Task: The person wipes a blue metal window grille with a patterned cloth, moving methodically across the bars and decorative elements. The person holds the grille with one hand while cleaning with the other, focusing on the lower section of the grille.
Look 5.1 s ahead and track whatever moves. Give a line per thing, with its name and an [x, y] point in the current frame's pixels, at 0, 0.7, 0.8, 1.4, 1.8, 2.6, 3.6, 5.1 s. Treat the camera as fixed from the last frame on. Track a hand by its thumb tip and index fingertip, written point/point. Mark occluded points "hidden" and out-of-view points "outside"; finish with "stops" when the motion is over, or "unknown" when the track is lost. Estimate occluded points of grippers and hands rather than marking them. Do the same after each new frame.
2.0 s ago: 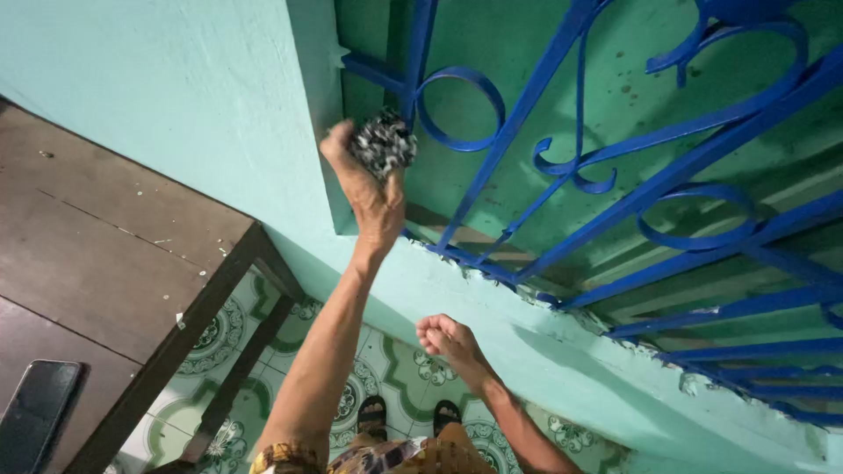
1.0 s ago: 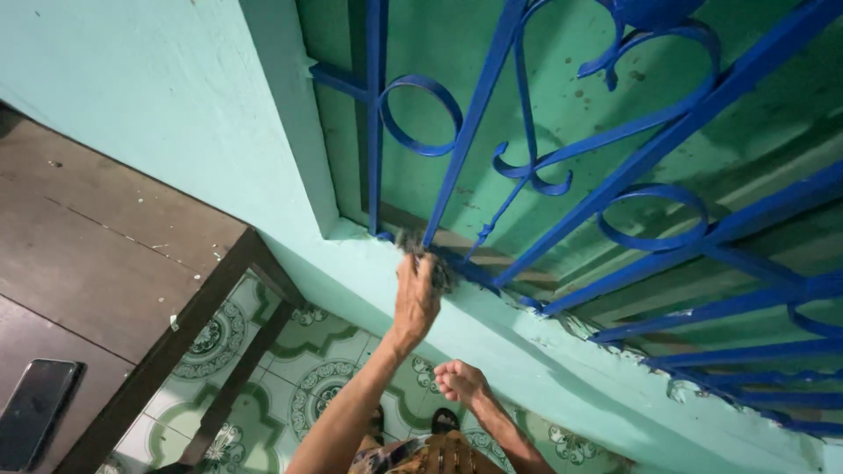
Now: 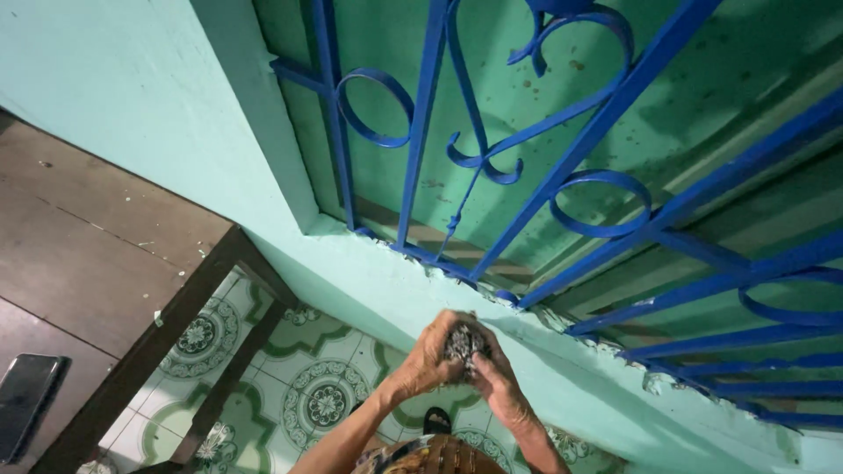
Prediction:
black and white patterned cloth: [461, 346] [477, 259] [506, 230] [519, 279] [502, 301] [566, 324] [640, 386] [545, 303]
left hand: [461, 364]/[473, 324] [478, 282]/[459, 236] [513, 248]/[483, 204] [519, 296]/[509, 255] [508, 317]/[502, 316] [578, 342]/[572, 343] [640, 366]/[633, 353] [484, 370]/[486, 353]
right hand: [473, 358]/[467, 323] [487, 318]/[515, 270] [509, 287]/[535, 248] [517, 302]/[518, 280] [503, 333]/[502, 314] [560, 341]/[580, 319] [639, 433]/[593, 357] [534, 321]/[542, 304]

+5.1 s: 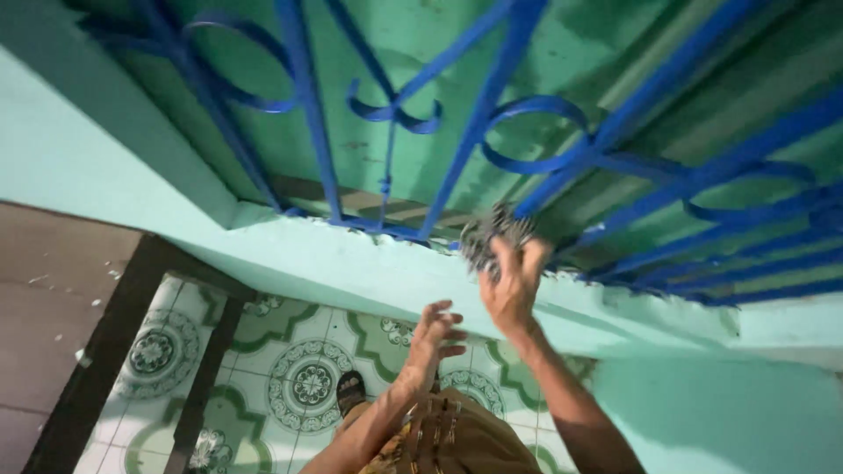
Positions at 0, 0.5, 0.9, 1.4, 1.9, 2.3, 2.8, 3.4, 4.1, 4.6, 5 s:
black and white patterned cloth: [497, 240] [362, 299] [256, 229] [528, 293] [337, 272] [570, 293] [629, 302] [718, 317] outside [724, 264] outside
left hand: [450, 320]/[452, 301] [350, 295]/[366, 302] [308, 306]/[320, 305] [333, 312]/[342, 312] [336, 328]/[345, 331] [396, 347]/[401, 347] [492, 371]/[491, 371] [583, 373]/[580, 361] [572, 364]/[567, 361] [685, 181]/[692, 134] [738, 160]/[676, 129]
right hand: [489, 260]/[494, 241] [362, 315]/[348, 299] [267, 234]/[252, 232] [519, 290]/[538, 285] [343, 283]/[335, 269] [559, 301]/[575, 290] [618, 304]/[641, 293] [704, 327]/[723, 316] outside [728, 272]/[729, 273] outside

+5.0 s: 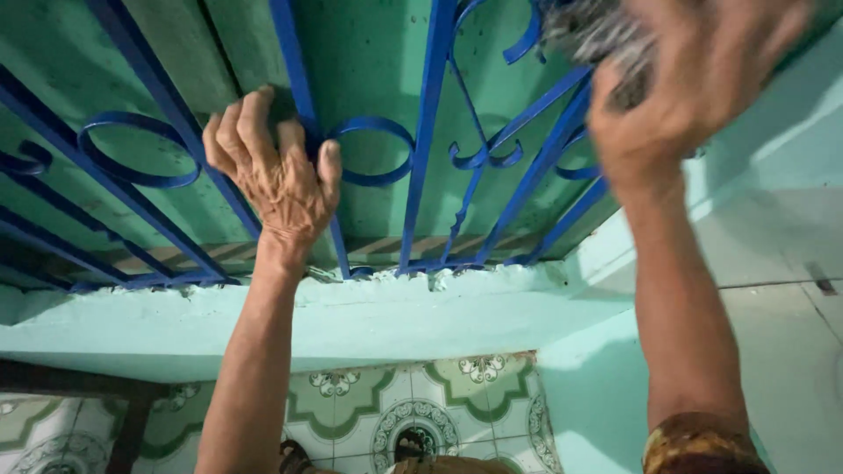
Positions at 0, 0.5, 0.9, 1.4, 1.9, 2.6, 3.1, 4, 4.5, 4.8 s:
black and white patterned cloth: [606, 37] [481, 252] [562, 155] [486, 137] [391, 231] [443, 249] [299, 56] [332, 250] [376, 155] [386, 123]
left hand: [339, 147]/[304, 132] [344, 153]/[309, 128] [344, 148]/[319, 117] [339, 149]/[319, 117] [336, 147]/[313, 118] [341, 154]/[315, 125] [299, 146]/[289, 107] [324, 139]/[287, 99] [298, 139]/[290, 108] [292, 139]/[287, 106]
right hand: [629, 31]/outside [491, 254]/[493, 254] [559, 176]/[566, 162] [506, 157]/[542, 126] [397, 239]/[376, 233] [444, 261]/[441, 251] [327, 74]/[309, 24] [356, 258]/[350, 251] [375, 156]/[372, 160] [378, 134]/[391, 99]

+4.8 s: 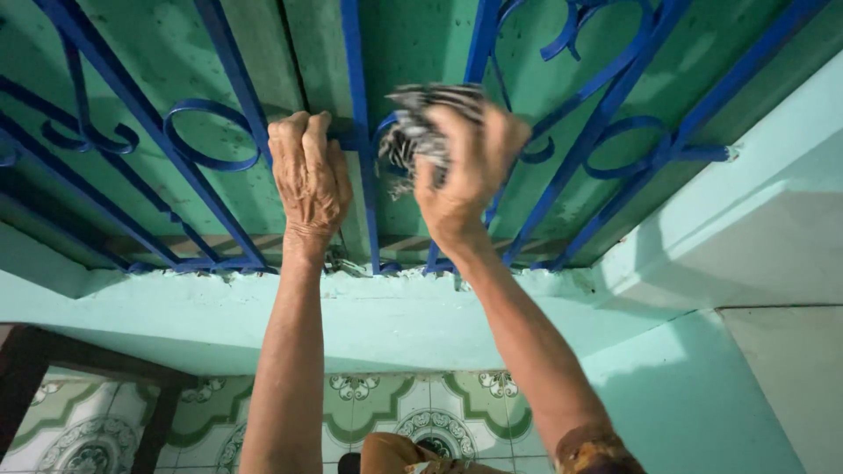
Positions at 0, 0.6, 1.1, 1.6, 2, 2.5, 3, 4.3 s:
black and white patterned cloth: [424, 129] [513, 206] [620, 173] [640, 171] [634, 166] outside [628, 233] [575, 283]
left hand: [335, 143]/[332, 112] [385, 142]/[321, 103] [382, 147]/[337, 105] [386, 142]/[342, 102] [385, 145]/[341, 104] [361, 139]/[332, 113] stops
right hand: [416, 140]/[429, 107] [520, 215]/[521, 201] [636, 175]/[633, 168] [637, 141]/[696, 171] [652, 154]/[636, 140] outside [588, 258]/[621, 234] [561, 288]/[574, 279]

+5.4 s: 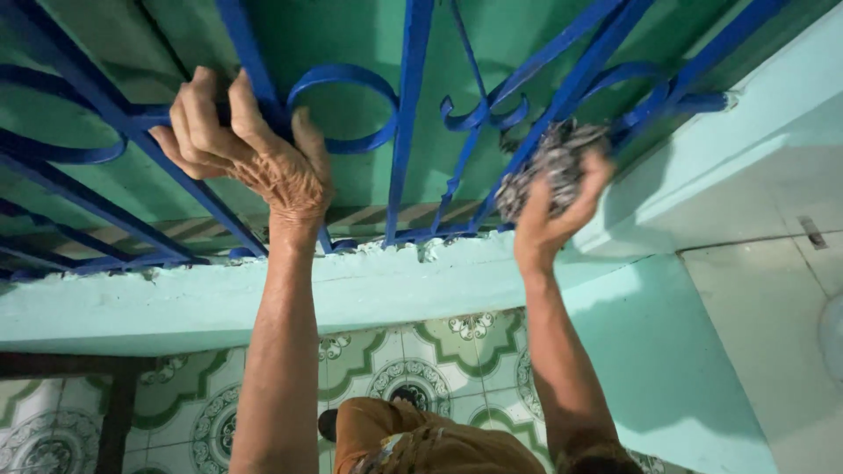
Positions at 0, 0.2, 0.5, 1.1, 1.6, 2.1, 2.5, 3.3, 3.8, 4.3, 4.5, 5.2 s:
black and white patterned cloth: [553, 169] [489, 239] [545, 174] [536, 244] [455, 271] [474, 231] [365, 293] [352, 340] [367, 333] [389, 323] [378, 312] [309, 333]
left hand: [301, 103]/[246, 74] [305, 106]/[258, 76] [308, 107]/[257, 73] [312, 106]/[254, 70] [318, 105]/[264, 70] [326, 104]/[268, 69] [328, 107]/[266, 70] [334, 96]/[259, 60] [328, 95]/[255, 67] [354, 277]/[327, 244] [365, 314]/[379, 301] [287, 318]/[302, 307]
right hand: [545, 178]/[573, 150] [470, 243]/[489, 225] [538, 184]/[559, 152] [542, 249]/[554, 230] [457, 273]/[458, 262] [472, 252]/[482, 225] [377, 313]/[376, 293] [355, 341]/[337, 324] [315, 312]/[306, 281] [395, 346]/[361, 291] [361, 329]/[357, 291] [314, 346]/[294, 314]

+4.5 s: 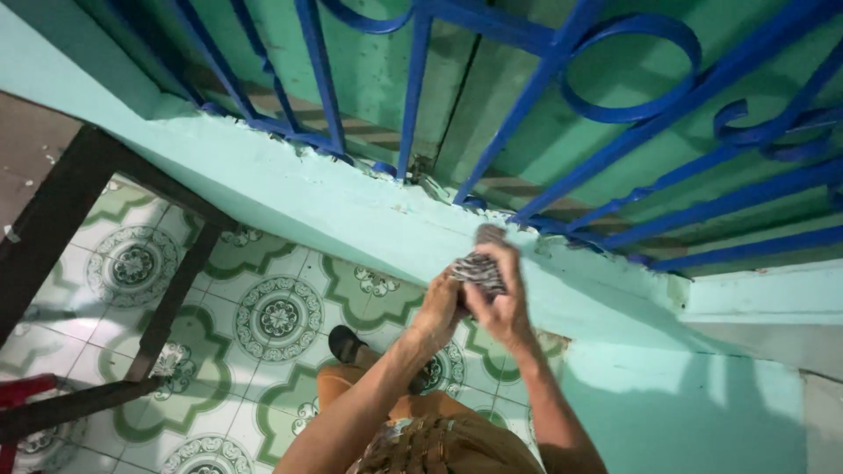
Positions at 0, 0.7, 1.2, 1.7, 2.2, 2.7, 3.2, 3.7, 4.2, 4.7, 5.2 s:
black and white patterned cloth: [478, 274] [405, 261] [393, 196] [313, 188] [258, 132] [219, 73] [248, 98] [216, 0] [288, 119] outside outside
left hand: [462, 270]/[478, 265] [396, 238]/[409, 235] [342, 190]/[365, 192] [315, 186]/[321, 181] [260, 139]/[270, 141] [243, 88]/[230, 62] [264, 123]/[260, 109] [172, 4]/outside [281, 148]/[274, 130] outside [163, 8]/outside
right hand: [461, 280]/[475, 245] [402, 275]/[402, 238] [381, 212]/[398, 180] [306, 216]/[300, 169] [235, 147]/[224, 118] [237, 105]/[235, 62] [247, 109]/[247, 69] outside [290, 149]/[284, 130] outside [220, 37]/outside

